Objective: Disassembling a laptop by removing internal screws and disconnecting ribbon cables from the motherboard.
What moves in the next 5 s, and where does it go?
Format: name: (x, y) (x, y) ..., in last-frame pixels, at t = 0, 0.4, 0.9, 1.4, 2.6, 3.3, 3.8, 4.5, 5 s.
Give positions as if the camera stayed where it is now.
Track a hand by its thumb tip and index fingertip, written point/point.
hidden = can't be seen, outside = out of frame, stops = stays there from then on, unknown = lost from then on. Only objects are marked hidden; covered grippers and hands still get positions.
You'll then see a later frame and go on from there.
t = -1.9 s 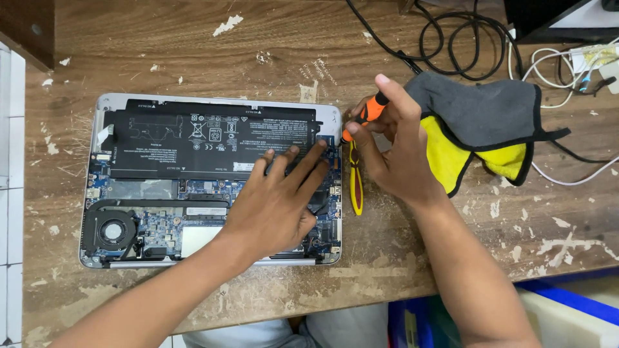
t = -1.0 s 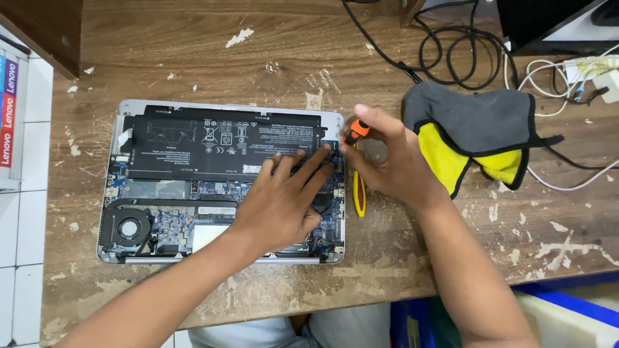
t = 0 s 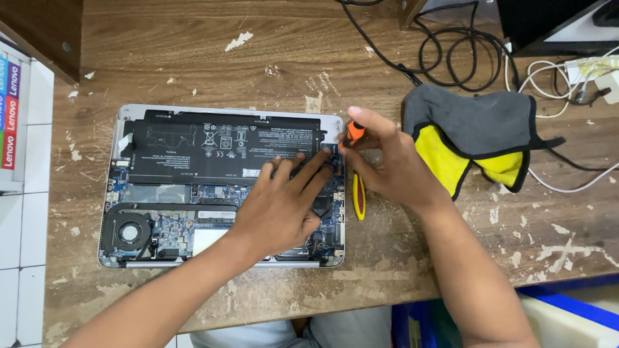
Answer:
left hand: (306, 209)/(330, 172) (306, 207)/(329, 172) (315, 207)/(330, 173) (320, 204)/(329, 171) (324, 200)/(330, 172) (348, 137)/(348, 97) (342, 137)/(359, 116) (327, 146)/(365, 116) (351, 159)/(355, 120)
right hand: (347, 153)/(352, 105) (349, 149)/(357, 102) (344, 151)/(359, 102) (346, 149)/(363, 97) (344, 151)/(347, 109) (362, 141)/(342, 116) (355, 150)/(353, 125) (347, 145)/(351, 135) (341, 152)/(363, 136)

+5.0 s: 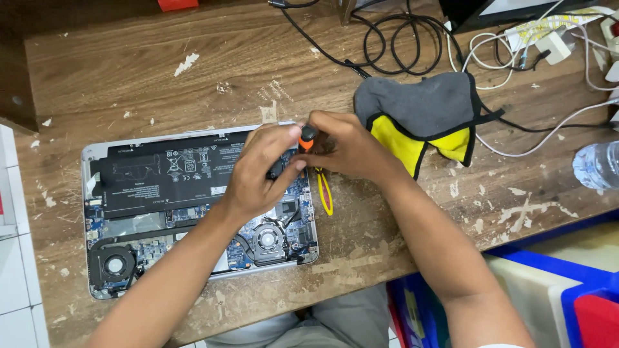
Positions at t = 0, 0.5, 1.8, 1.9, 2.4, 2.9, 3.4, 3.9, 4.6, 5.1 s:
orange and black screwdriver: (306, 143) (300, 143) (293, 140) (293, 140) (292, 140) (293, 141) (308, 147) (354, 128) (359, 124) (353, 121)
left hand: (305, 163)/(300, 129) (299, 153)/(294, 134) (291, 150)/(281, 129) (290, 149)/(281, 130) (292, 151)/(282, 129) (291, 150)/(286, 126) (296, 158)/(308, 136) (277, 151)/(296, 123) (312, 171)/(308, 156) (309, 163)/(306, 160)
right hand: (297, 158)/(313, 140) (515, 24)/(504, 10) (510, 29)/(507, 31) (506, 27)/(501, 31) (471, 48)/(451, 41) (343, 157)/(337, 153) (307, 163)/(302, 146) (343, 145)/(340, 132) (343, 139)/(343, 122) (338, 133)/(340, 119)

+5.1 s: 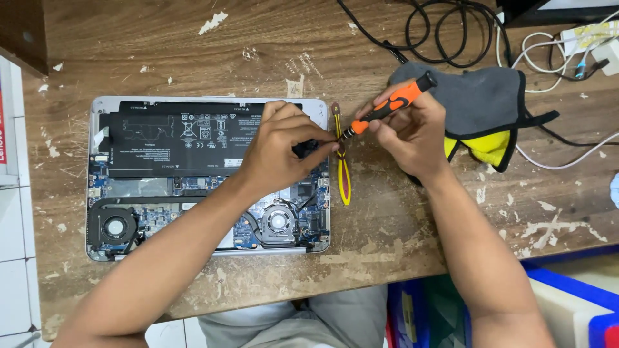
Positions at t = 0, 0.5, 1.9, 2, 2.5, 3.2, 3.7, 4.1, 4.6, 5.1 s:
orange and black screwdriver: (389, 104) (391, 99) (371, 102) (365, 108) (355, 121) (347, 131) (340, 134) (336, 138) stops
left hand: (334, 145)/(332, 141) (332, 135)/(330, 133) (310, 135)/(313, 122) (305, 140)/(310, 128) (305, 141)/(308, 135) (308, 150)/(304, 149) (310, 150)/(305, 148) (309, 155)/(305, 149) (310, 155)/(312, 148) (311, 155)/(315, 146)
right hand: (370, 116)/(375, 101) (374, 112)/(381, 96) (353, 123)/(415, 65) (349, 131)/(391, 79) (344, 140)/(375, 92) (340, 149)/(363, 108) (334, 151)/(349, 111) (333, 155)/(336, 119) (333, 154)/(339, 114) (330, 157)/(336, 125)

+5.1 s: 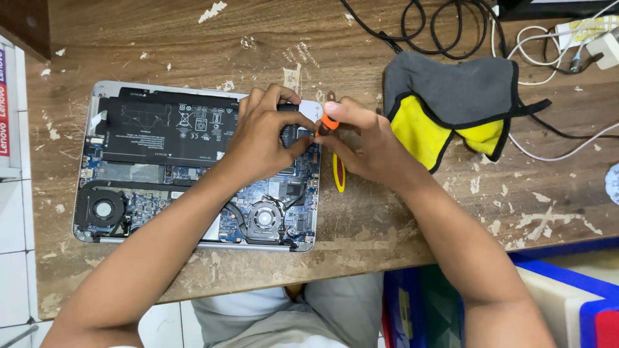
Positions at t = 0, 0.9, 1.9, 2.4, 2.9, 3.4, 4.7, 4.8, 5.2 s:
orange and black screwdriver: (328, 123) (334, 113) (332, 118) (323, 130) (330, 118) (329, 121) (336, 116) (341, 115) (345, 109)
right hand: (324, 142)/(329, 107) (323, 132)/(341, 86) (324, 134)/(330, 92) (319, 144)/(313, 112) (324, 138)/(329, 94) (323, 141)/(331, 96) (325, 138)/(341, 93) (325, 136)/(349, 88) (328, 131)/(357, 81)

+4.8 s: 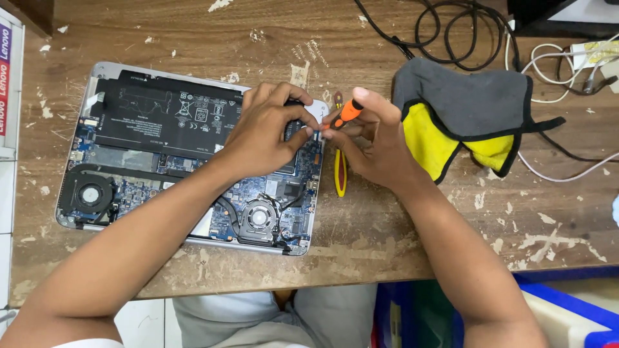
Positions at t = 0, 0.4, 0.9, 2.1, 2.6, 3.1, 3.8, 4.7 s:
orange and black screwdriver: (347, 114) (352, 108) (348, 111) (335, 122) (331, 121) (357, 101) stops
yellow and red toothbrush: (340, 159) (340, 159) (340, 159) (340, 159) (340, 159) (340, 159) (345, 140) (351, 135)
left hand: (308, 135)/(311, 132) (311, 137)/(314, 130) (310, 137)/(313, 131) (310, 139)/(318, 129) (278, 121)/(293, 113) (282, 184)/(291, 141) (291, 198)/(291, 130) (289, 197)/(289, 112)
right hand: (329, 135)/(359, 87) (333, 130)/(368, 79) (329, 136)/(361, 84) (326, 143)/(339, 110) (322, 142)/(336, 104) (350, 124)/(346, 102) (334, 125)/(337, 130) (334, 139)/(342, 141)

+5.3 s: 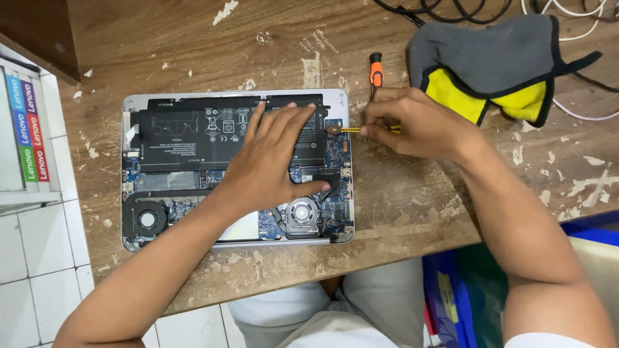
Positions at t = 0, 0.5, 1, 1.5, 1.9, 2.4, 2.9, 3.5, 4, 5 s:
yellow and red toothbrush: (377, 129) (383, 130) (383, 133) (380, 135) (383, 138) (382, 139) (382, 130) (382, 126) (383, 135) (391, 130)
left hand: (330, 191)/(312, 107) (330, 191)/(313, 111) (330, 187)/(317, 120) (328, 188)/(327, 133) (329, 187)/(329, 138) (331, 188)/(330, 137) (333, 187)/(330, 137) (336, 176)/(334, 124) (322, 156)/(333, 122) (332, 164)/(334, 132)
right hand: (364, 133)/(373, 136) (373, 137)/(381, 139) (369, 136)/(374, 137) (364, 140)/(365, 142) (365, 147)/(368, 146) (366, 149)/(369, 148) (366, 137)/(368, 135) (369, 129)/(372, 126) (370, 144)/(379, 144) (379, 139)/(385, 137)

